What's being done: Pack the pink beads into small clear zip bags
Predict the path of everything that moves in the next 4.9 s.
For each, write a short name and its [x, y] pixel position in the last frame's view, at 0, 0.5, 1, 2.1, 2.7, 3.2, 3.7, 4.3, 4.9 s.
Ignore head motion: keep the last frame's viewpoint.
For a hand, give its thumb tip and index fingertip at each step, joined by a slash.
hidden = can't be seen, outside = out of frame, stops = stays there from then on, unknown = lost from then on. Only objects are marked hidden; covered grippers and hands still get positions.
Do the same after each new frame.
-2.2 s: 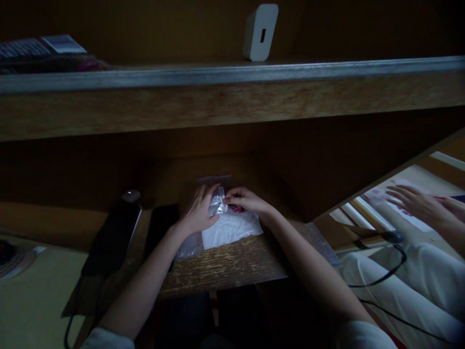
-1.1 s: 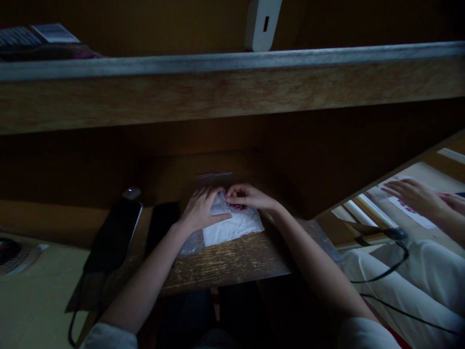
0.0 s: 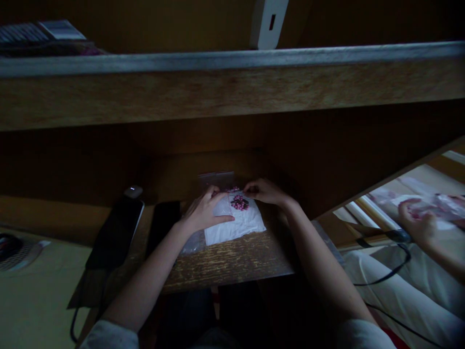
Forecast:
right hand: [247, 196]/[243, 197] [244, 199]/[240, 199] [234, 202]/[232, 202] [237, 196]/[236, 196] [241, 195]/[239, 195] [238, 198]/[236, 201] [237, 198]/[236, 199] [233, 199]/[231, 200] [235, 200]/[233, 202]

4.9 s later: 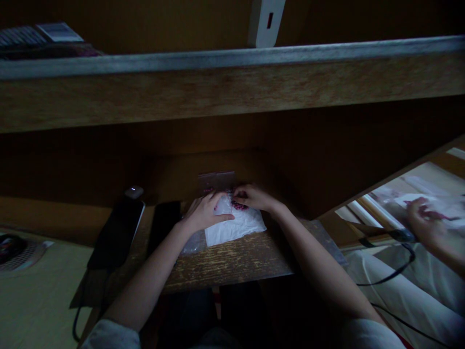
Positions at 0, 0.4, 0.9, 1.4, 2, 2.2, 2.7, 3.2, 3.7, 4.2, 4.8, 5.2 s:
left hand: [232, 218]/[227, 196] [232, 217]/[227, 195] [232, 217]/[226, 196] [232, 216]/[226, 194] [233, 218]/[227, 195] [233, 218]/[227, 197] [232, 216]/[226, 194] [232, 216]/[226, 193] [232, 215]/[226, 193] [229, 211]/[223, 193] [221, 192]/[220, 196] [217, 192]/[216, 202]
right hand: [235, 200]/[233, 202] [235, 196]/[234, 198] [230, 203]/[228, 203] [242, 197]/[240, 198] [241, 199]/[240, 200] [241, 197]/[239, 197] [237, 198]/[236, 198] [240, 206]/[236, 204] [238, 202]/[238, 199] [228, 212]/[227, 210] [233, 199]/[229, 190] [233, 200]/[226, 188]

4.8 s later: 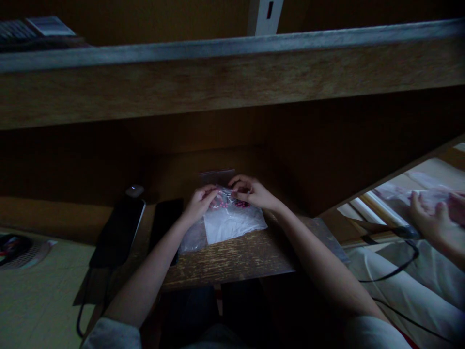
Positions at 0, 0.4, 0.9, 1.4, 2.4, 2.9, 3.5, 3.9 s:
small clear zip bag: [222, 199] [223, 199] [223, 203] [222, 209] [230, 189] [228, 192] [221, 203] [216, 200]
left hand: [221, 190]/[220, 194] [217, 190]/[216, 200] [220, 193]/[217, 205] [223, 199]/[218, 209] [222, 191]/[222, 197] [223, 190]/[221, 192] [224, 197]/[222, 196] [217, 189]/[208, 185]
right hand: [234, 197]/[229, 188] [234, 198]/[227, 186] [232, 199]/[226, 186] [227, 203]/[220, 186] [239, 182]/[236, 167] [238, 184]/[234, 171] [226, 192]/[222, 183] [221, 197]/[219, 199]

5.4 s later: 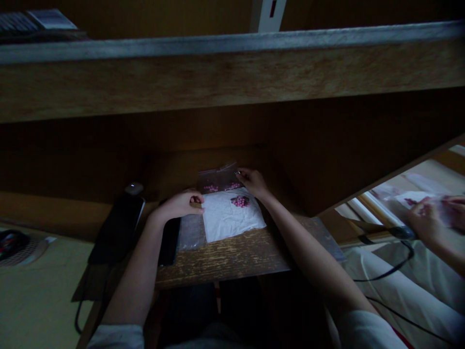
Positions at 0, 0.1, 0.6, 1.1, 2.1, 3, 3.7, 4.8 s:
small clear zip bag: [192, 231] [192, 231] [192, 231] [192, 231] [209, 197] [201, 179] [224, 194] [217, 196]
left hand: [203, 212]/[205, 205] [202, 211]/[203, 208] [202, 207]/[203, 207] [202, 204]/[203, 205] [208, 183]/[206, 181] [195, 169]/[188, 164] [215, 194]/[228, 184] [212, 192]/[217, 193]
right hand: [237, 175]/[233, 172] [236, 176]/[233, 173] [237, 176]/[235, 172] [238, 176]/[235, 175] [216, 204]/[213, 205] [197, 242]/[190, 227] [225, 187]/[221, 188] [219, 196]/[217, 197]

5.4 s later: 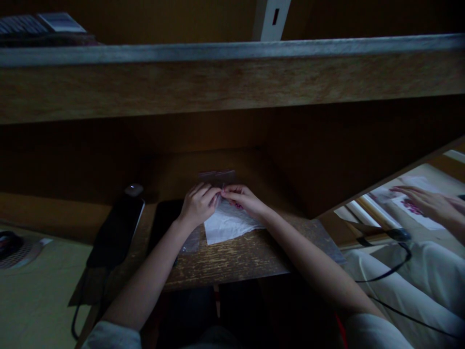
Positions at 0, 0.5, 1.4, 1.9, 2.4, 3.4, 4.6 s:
left hand: [216, 194]/[220, 194] [231, 212]/[224, 178] [223, 199]/[218, 186] [222, 195]/[218, 186] [231, 211]/[224, 185] [229, 208]/[226, 190] [231, 211]/[227, 192]
right hand: [222, 194]/[224, 199] [226, 195]/[226, 197] [231, 191]/[226, 188] [228, 197]/[221, 186] [223, 203]/[218, 197] [242, 202]/[239, 201] [237, 206]/[236, 205]

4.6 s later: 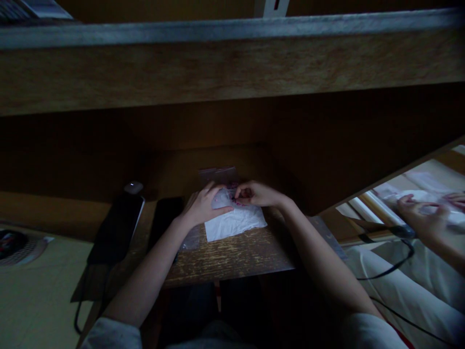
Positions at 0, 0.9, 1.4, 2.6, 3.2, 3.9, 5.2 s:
right hand: [237, 203]/[236, 202] [236, 203]/[233, 202] [235, 204]/[233, 202] [246, 191]/[242, 191] [242, 199]/[241, 201] [239, 198]/[237, 198] [245, 196]/[243, 198]

